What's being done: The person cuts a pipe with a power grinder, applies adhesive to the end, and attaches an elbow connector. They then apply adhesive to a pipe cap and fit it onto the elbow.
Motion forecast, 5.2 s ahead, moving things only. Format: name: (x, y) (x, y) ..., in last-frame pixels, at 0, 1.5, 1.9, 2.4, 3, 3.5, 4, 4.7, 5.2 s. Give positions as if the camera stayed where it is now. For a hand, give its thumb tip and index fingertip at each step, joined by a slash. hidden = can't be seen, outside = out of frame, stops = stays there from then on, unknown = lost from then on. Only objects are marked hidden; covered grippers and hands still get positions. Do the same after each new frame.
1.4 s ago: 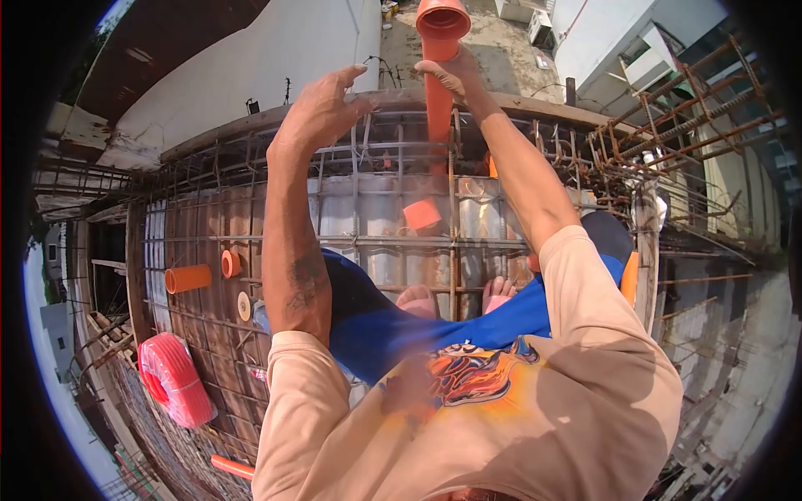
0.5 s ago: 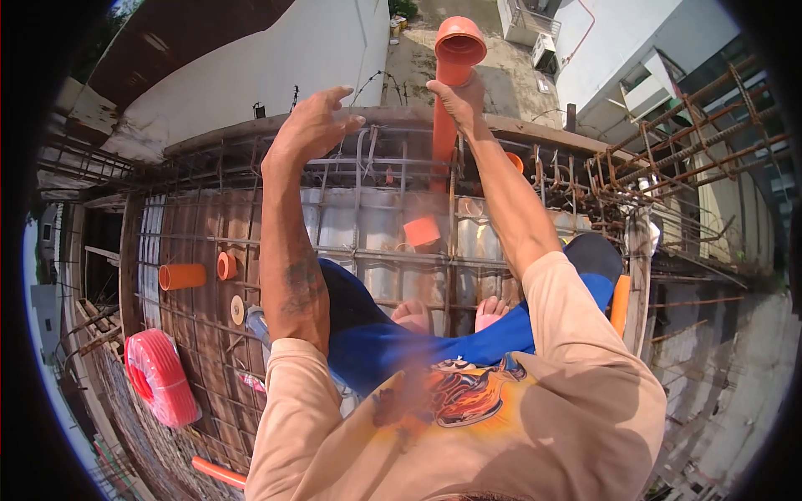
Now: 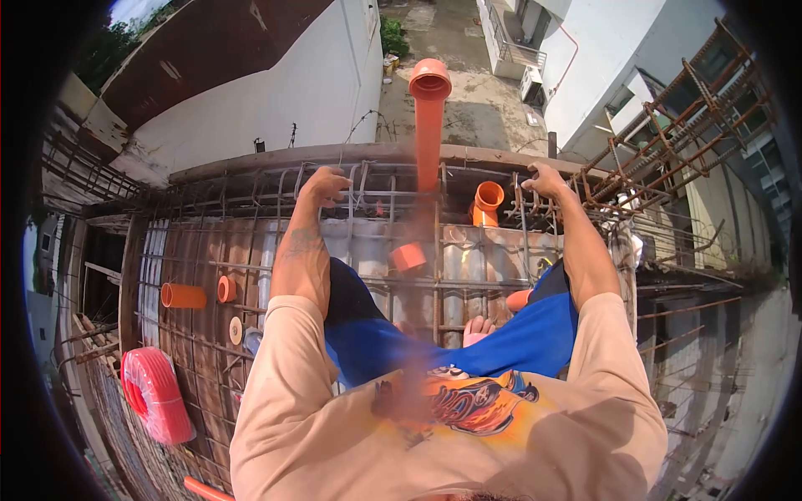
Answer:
orange PVC cap with a hole: (227, 289) (227, 289) (227, 289) (227, 289) (227, 289) (228, 286) (335, 247) (462, 206) (488, 232)
long orange pipe with elbow: (429, 129) (430, 135) (434, 150) (430, 118) stops
left hand: (353, 183)/(347, 175) (447, 134)/(432, 116) (455, 141)/(448, 129) (356, 289)/(351, 279) (241, 319)/(225, 314) (232, 294)/(219, 283) (337, 266)/(330, 246) (438, 223)/(463, 209) (472, 244)/(486, 234)
right hand: (523, 188)/(528, 170) (587, 176)/(594, 151) (557, 382)/(560, 382) (461, 337)/(462, 338) (466, 326)/(468, 327) (447, 381)/(450, 383) (443, 413)/(442, 415) (488, 391)/(483, 392) (497, 383)/(492, 385)

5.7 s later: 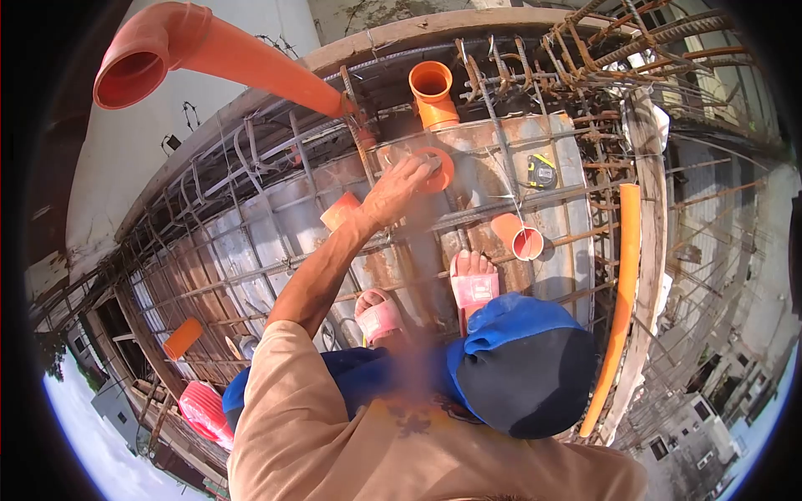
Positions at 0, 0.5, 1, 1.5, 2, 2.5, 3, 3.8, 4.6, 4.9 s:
orange PVC cap with a hole: (432, 169) (439, 133) (440, 77) stops
left hand: (419, 196)/(435, 166) (436, 154)/(436, 105) (444, 58)/(397, 77) (423, 68)/(403, 86) (448, 87)/(429, 75) (454, 90)/(416, 68) (441, 97)/(424, 56) (441, 101)/(424, 56) (423, 127)/(397, 89) (443, 100)/(417, 60)
right hand: (468, 285)/(462, 286) (463, 272)/(455, 273) (491, 312)/(484, 313) (514, 348)/(505, 349) (543, 383)/(536, 386) (495, 92)/(491, 88) (480, 94)/(481, 79) (493, 121)/(497, 103) (535, 196)/(537, 186) (542, 198)/(546, 191)

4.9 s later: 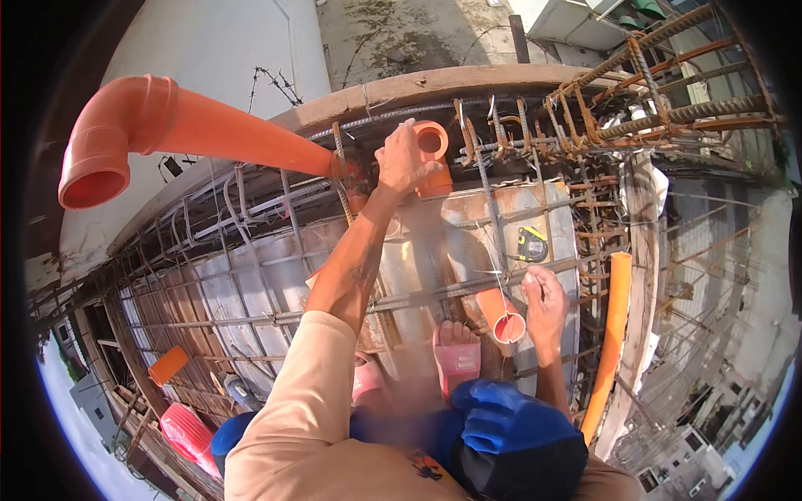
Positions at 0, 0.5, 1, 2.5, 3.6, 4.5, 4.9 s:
orange PVC cap with a hole: (429, 140) (445, 145) (431, 151) (381, 260) (280, 343) (294, 323) (275, 304)
left hand: (436, 167)/(412, 121) (423, 167)/(414, 124) (312, 336)/(317, 306) (239, 406)/(226, 410) (356, 382)/(349, 359) (269, 441)/(270, 446) (269, 423)/(264, 431)
right hand: (529, 280)/(533, 272) (542, 324)/(543, 317) (481, 218)/(488, 198) (381, 299)/(366, 239) (276, 361)/(272, 316) (279, 322)/(281, 304) (255, 300)/(261, 287)

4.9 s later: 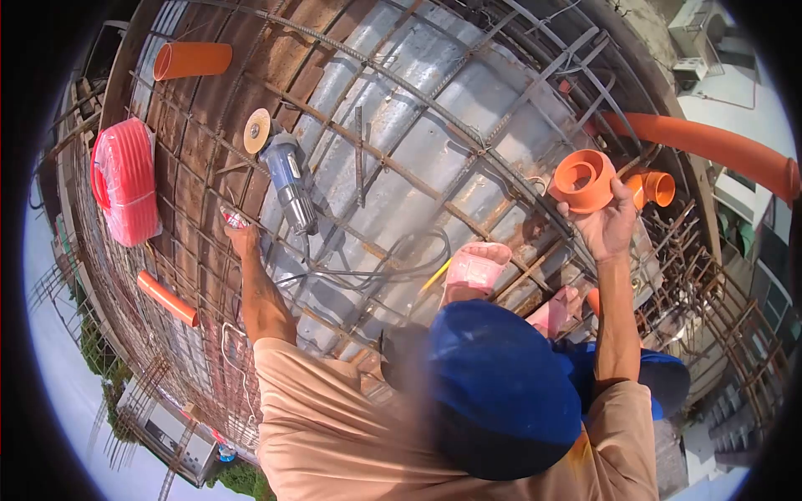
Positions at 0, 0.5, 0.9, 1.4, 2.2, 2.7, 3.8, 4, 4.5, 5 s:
orange PVC cap with a hole: (583, 180) (619, 216) (764, 310) (756, 310) (763, 279) (760, 263) (762, 262) (764, 260) (768, 251) (771, 255)
red and silver adhesive tube: (234, 219) (155, 219) (767, 218) (771, 296) (767, 251) (757, 252) (755, 255) (760, 258) (763, 247) (759, 248)
left hand: (253, 221)/(234, 224) (179, 203)/(176, 201) (750, 291)/(781, 201) (763, 345)/(775, 292) (779, 287)/(758, 266) (773, 269)/(751, 270) (771, 277)/(748, 271) (776, 273)/(753, 273) (779, 261)/(758, 262) (775, 264)/(754, 260)
right hand: (617, 179)/(593, 156) (642, 224)/(634, 190) (774, 337)/(777, 267) (763, 345)/(765, 266) (766, 319)/(772, 239) (741, 293)/(775, 242) (734, 271)/(783, 272) (733, 269)/(784, 276) (740, 265)/(788, 258) (747, 271)/(789, 256)

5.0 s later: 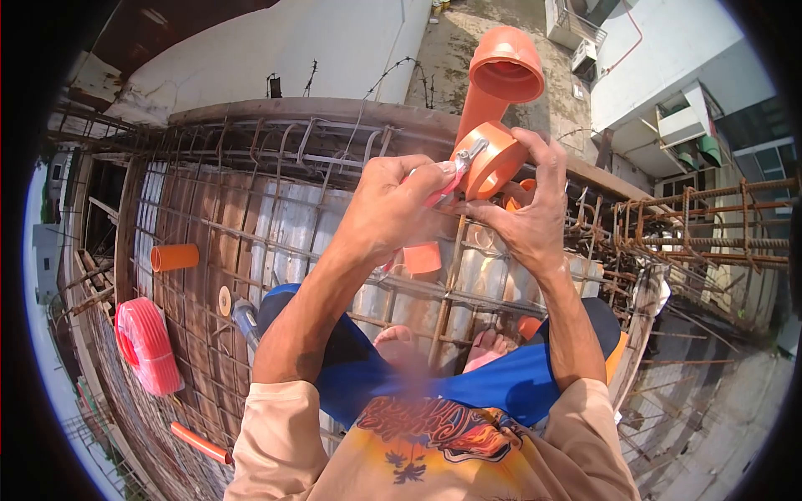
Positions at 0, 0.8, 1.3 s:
orange PVC cap with a hole: (490, 159) (513, 163) (527, 165)
red and silver adhesive tube: (447, 179) (463, 198) (479, 193)
left hand: (445, 172)/(450, 193) (479, 180)/(470, 208) (493, 185)/(485, 211)
right hand: (465, 205)/(511, 129) (485, 211)/(538, 137) (515, 203)/(537, 151)

